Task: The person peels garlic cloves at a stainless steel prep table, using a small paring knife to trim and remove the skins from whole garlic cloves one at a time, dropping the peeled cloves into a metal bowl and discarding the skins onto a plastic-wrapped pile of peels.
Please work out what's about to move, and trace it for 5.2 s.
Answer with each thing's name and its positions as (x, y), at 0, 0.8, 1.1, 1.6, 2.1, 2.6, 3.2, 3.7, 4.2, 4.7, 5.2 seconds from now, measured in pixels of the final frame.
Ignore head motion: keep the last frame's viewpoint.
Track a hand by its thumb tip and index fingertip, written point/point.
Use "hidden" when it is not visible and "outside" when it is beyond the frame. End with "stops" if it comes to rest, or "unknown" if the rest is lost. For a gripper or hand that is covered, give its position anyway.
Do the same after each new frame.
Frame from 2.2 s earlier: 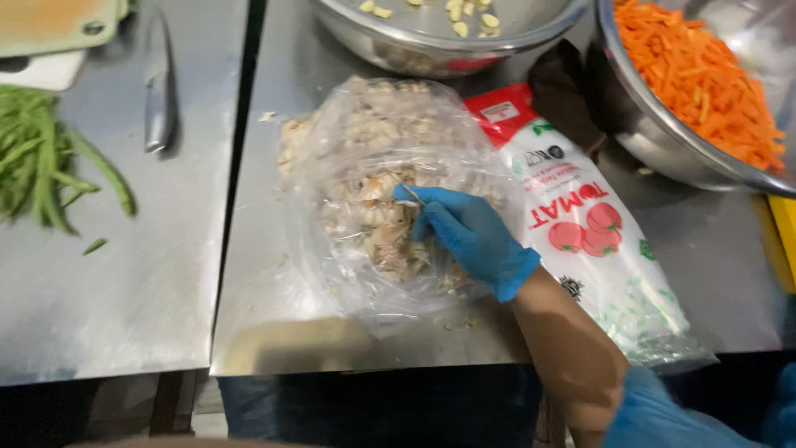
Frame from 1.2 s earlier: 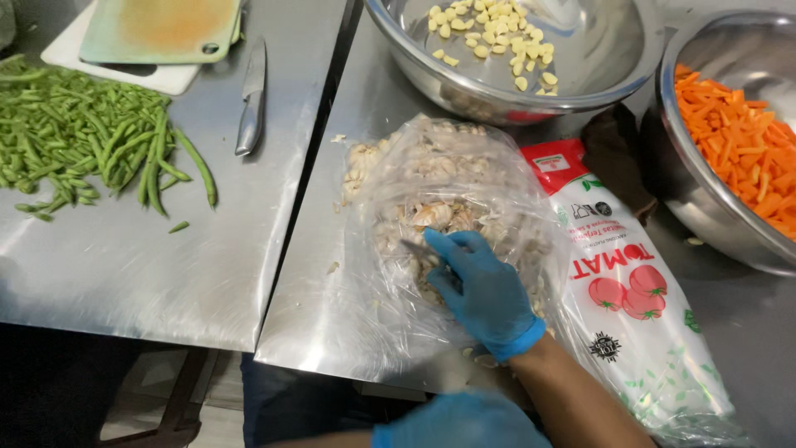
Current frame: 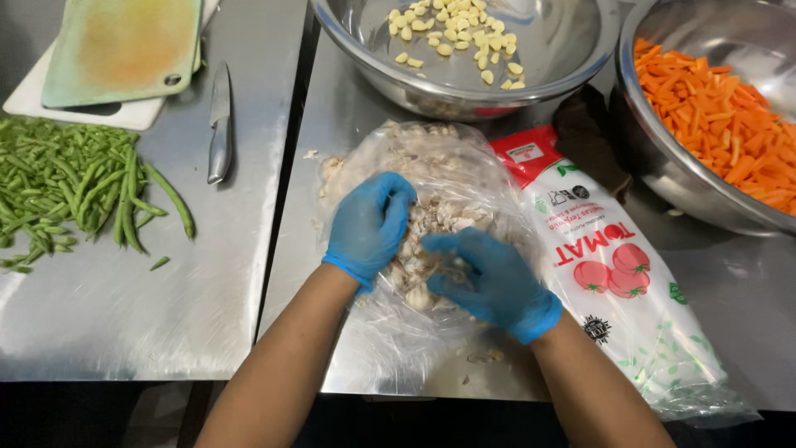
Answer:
small paring knife: (450, 263) (476, 257) (477, 205) (471, 217) (433, 240) (441, 237) (440, 259) (443, 257) (444, 247) (437, 235) (445, 258)
cluster of unpeeled garlic cloves: hidden (443, 231) (424, 207) (432, 213) (434, 225) (438, 223) (444, 240) (455, 244) (462, 247) (443, 225) (452, 246)
left hand: (404, 195)/(409, 200) (446, 232)/(460, 239) (423, 210)/(442, 204) (432, 230)/(447, 216) (431, 248)/(449, 201) (445, 246)/(452, 224) (443, 269)/(466, 238) (452, 276)/(454, 255) (458, 284)/(445, 281) (450, 255)/(461, 245) (452, 275)/(464, 254)
right hand: (433, 286)/(428, 244) (441, 269)/(453, 228) (474, 228)/(454, 217) (485, 241)/(464, 200) (459, 253)/(448, 206) (463, 250)/(456, 207) (459, 264)/(452, 217) (458, 261)/(456, 225) (461, 255)/(457, 231) (458, 248)/(456, 214) (461, 260)/(455, 227)

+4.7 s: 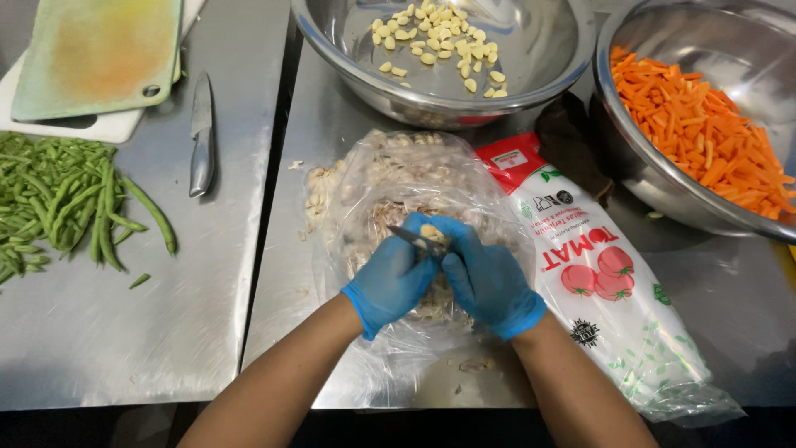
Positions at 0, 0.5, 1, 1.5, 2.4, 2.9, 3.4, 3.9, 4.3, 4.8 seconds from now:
small paring knife: (425, 244) (434, 266) (425, 250) (450, 229) (491, 214) (480, 254) (469, 251) (429, 232) (431, 229) (435, 223)
cluster of unpeeled garlic cloves: (432, 234) (440, 254) (440, 271) (428, 242) (424, 246) (425, 258) (400, 236) (391, 226) (389, 232) (391, 236)
single garlic clove: hidden hidden hidden hidden hidden (444, 250) (444, 236) (429, 223) stops
left hand: (439, 264)/(449, 253) (442, 283)/(453, 262) (451, 293)/(451, 281) (431, 254)/(440, 240) (423, 235)/(440, 235) (429, 239)/(439, 244) (434, 236)/(442, 227) (416, 227)/(427, 221) (420, 233)/(422, 222) (424, 229)/(425, 213)
right hand: (447, 256)/(444, 222) (450, 268)/(443, 235) (452, 260)/(442, 247) (462, 246)/(448, 248) (503, 215)/(472, 213) (445, 255)/(447, 235) (445, 256)/(445, 221) (449, 259)/(443, 207) (450, 259)/(443, 208) (447, 254)/(438, 212)

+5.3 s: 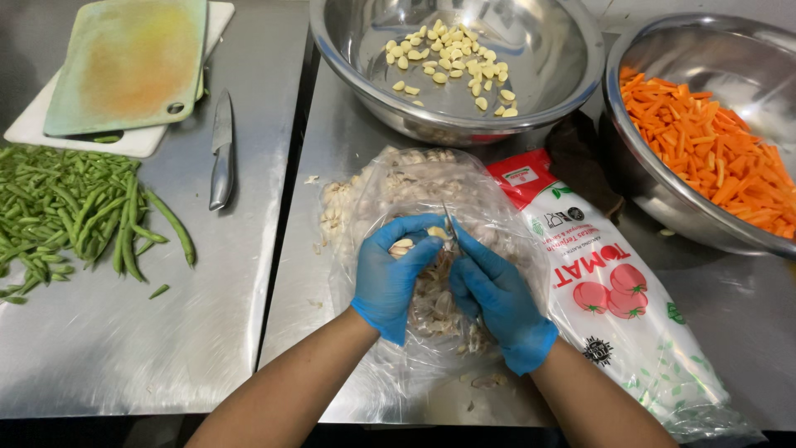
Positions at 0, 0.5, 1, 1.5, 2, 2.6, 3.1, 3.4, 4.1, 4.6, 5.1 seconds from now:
small paring knife: (453, 234) (449, 252) (461, 248) (450, 250) (468, 231) (453, 244) (462, 245) (452, 237) (481, 248) (451, 241) (479, 249)
right hand: (463, 266)/(452, 230) (463, 278)/(455, 223) (471, 273)/(450, 246) (460, 276)/(450, 227) (470, 259)/(465, 216) (460, 270)/(456, 227) (471, 263)/(449, 238) (461, 266)/(447, 229) (484, 245)/(458, 246) (460, 270)/(452, 233) (480, 255)/(463, 226)

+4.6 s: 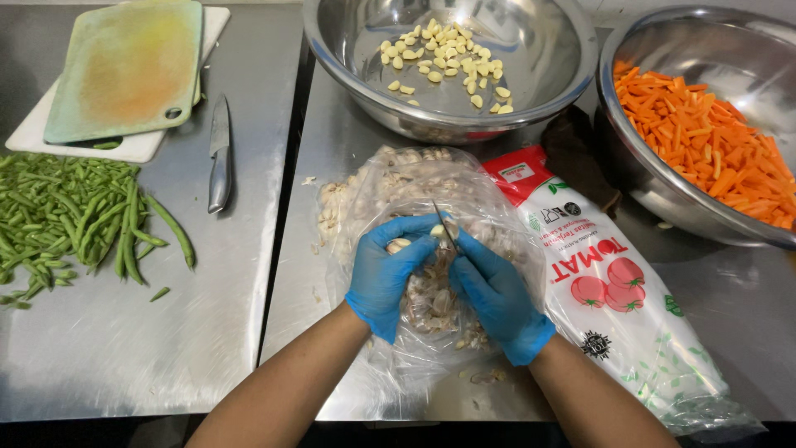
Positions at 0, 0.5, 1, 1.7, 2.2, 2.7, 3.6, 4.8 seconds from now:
small paring knife: (449, 236) (477, 243) (456, 234) (454, 245) (463, 218) (453, 232) (422, 322) (475, 279)
cluster of unpeeled garlic cloves: (398, 246) (395, 243) (400, 249) (400, 250) (377, 231) hidden hidden (398, 319)
single garlic clove: (442, 230) (440, 231) (447, 240) (444, 243) hidden hidden (412, 322) (432, 286)
left hand: (431, 243)/(437, 224) (432, 238)/(436, 223) (438, 250)/(442, 233) (434, 249)/(423, 228) (412, 225)/(419, 218) (432, 304)/(427, 300) (418, 337)/(414, 324) (432, 300)/(434, 272)
right hand: (459, 264)/(449, 229) (478, 249)/(460, 222) (463, 264)/(454, 228) (459, 267)/(454, 223) (466, 246)/(453, 226) (457, 255)/(450, 233) (441, 327)/(438, 315) (438, 292)/(447, 282)

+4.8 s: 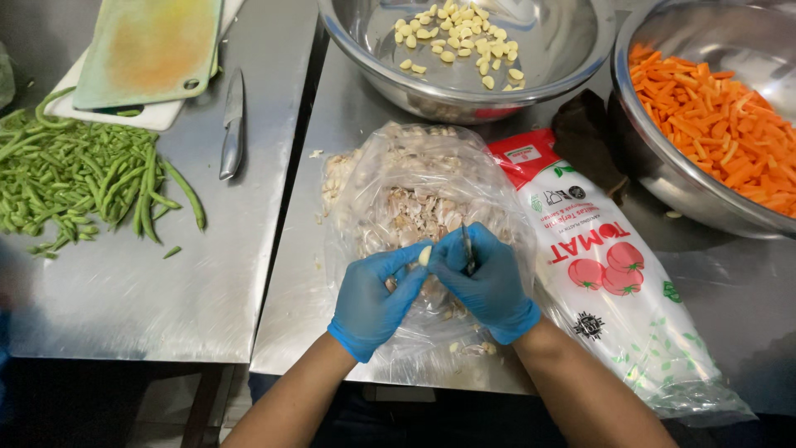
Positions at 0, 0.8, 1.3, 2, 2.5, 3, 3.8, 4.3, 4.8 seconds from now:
small paring knife: (469, 251) (442, 234) (472, 207) (463, 195) (498, 212) (445, 236) (477, 202) (435, 223) (451, 204)
cluster of unpeeled garlic cloves: (391, 284) hidden hidden hidden (420, 216) (421, 227) (450, 209) (437, 209) (432, 200)
single garlic clove: (425, 255) (447, 226) (447, 227) (475, 99) hidden hidden hidden hidden hidden
left hand: (424, 268)/(428, 242) (429, 237)/(437, 231) (439, 239)/(440, 219) (483, 103)/(476, 72) (423, 191)/(440, 196) (405, 190)/(439, 205) (439, 213)/(447, 210) (428, 213)/(440, 213) (427, 205)/(437, 194)
right hand: (432, 262)/(442, 254) (447, 243)/(448, 197) (476, 224)/(461, 198) (469, 214)/(471, 180) (474, 216)/(474, 198) (443, 239)/(428, 217) (446, 223)/(452, 190) (447, 234)/(448, 194) (461, 231)/(449, 185)

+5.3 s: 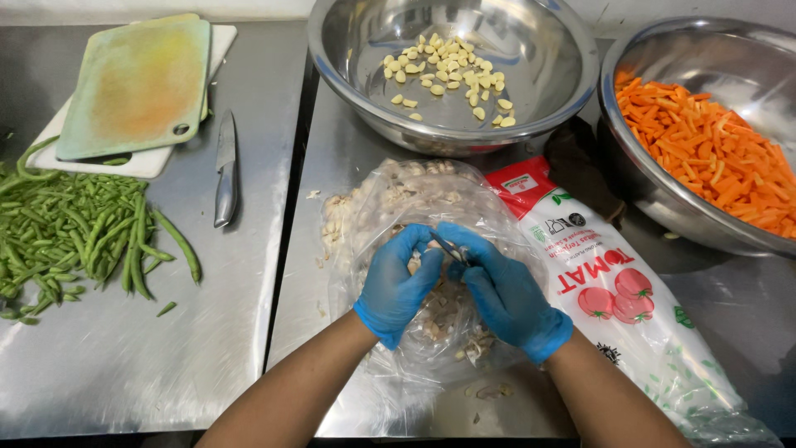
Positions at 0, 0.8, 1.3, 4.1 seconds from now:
small paring knife: (451, 250) (492, 238) (476, 269) (467, 207)
cluster of unpeeled garlic cloves: (434, 246) (453, 257) (448, 255) (440, 197)
left hand: (438, 251)/(443, 249) (454, 263)/(452, 254) (448, 257)/(450, 259) (436, 212)/(442, 203)
right hand: (469, 272)/(452, 232) (462, 263)/(459, 253) (456, 271)/(464, 247) (477, 208)/(463, 225)

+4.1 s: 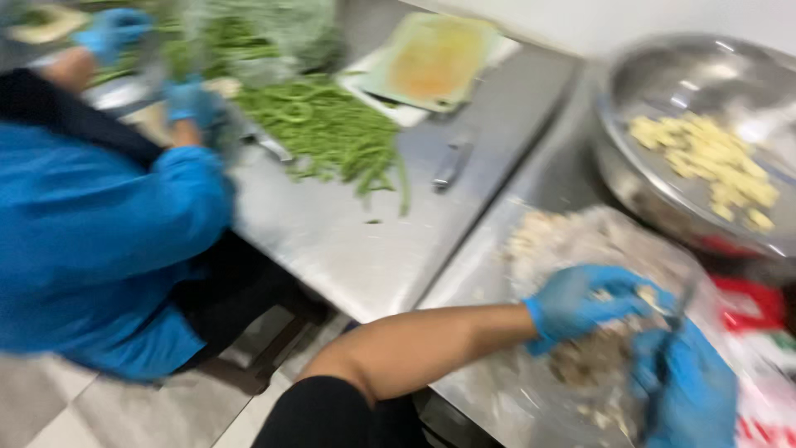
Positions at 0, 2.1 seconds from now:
cluster of unpeeled garlic cloves: (648, 296) (616, 300)
right hand: (685, 332)/(654, 338) (643, 337)/(646, 303)

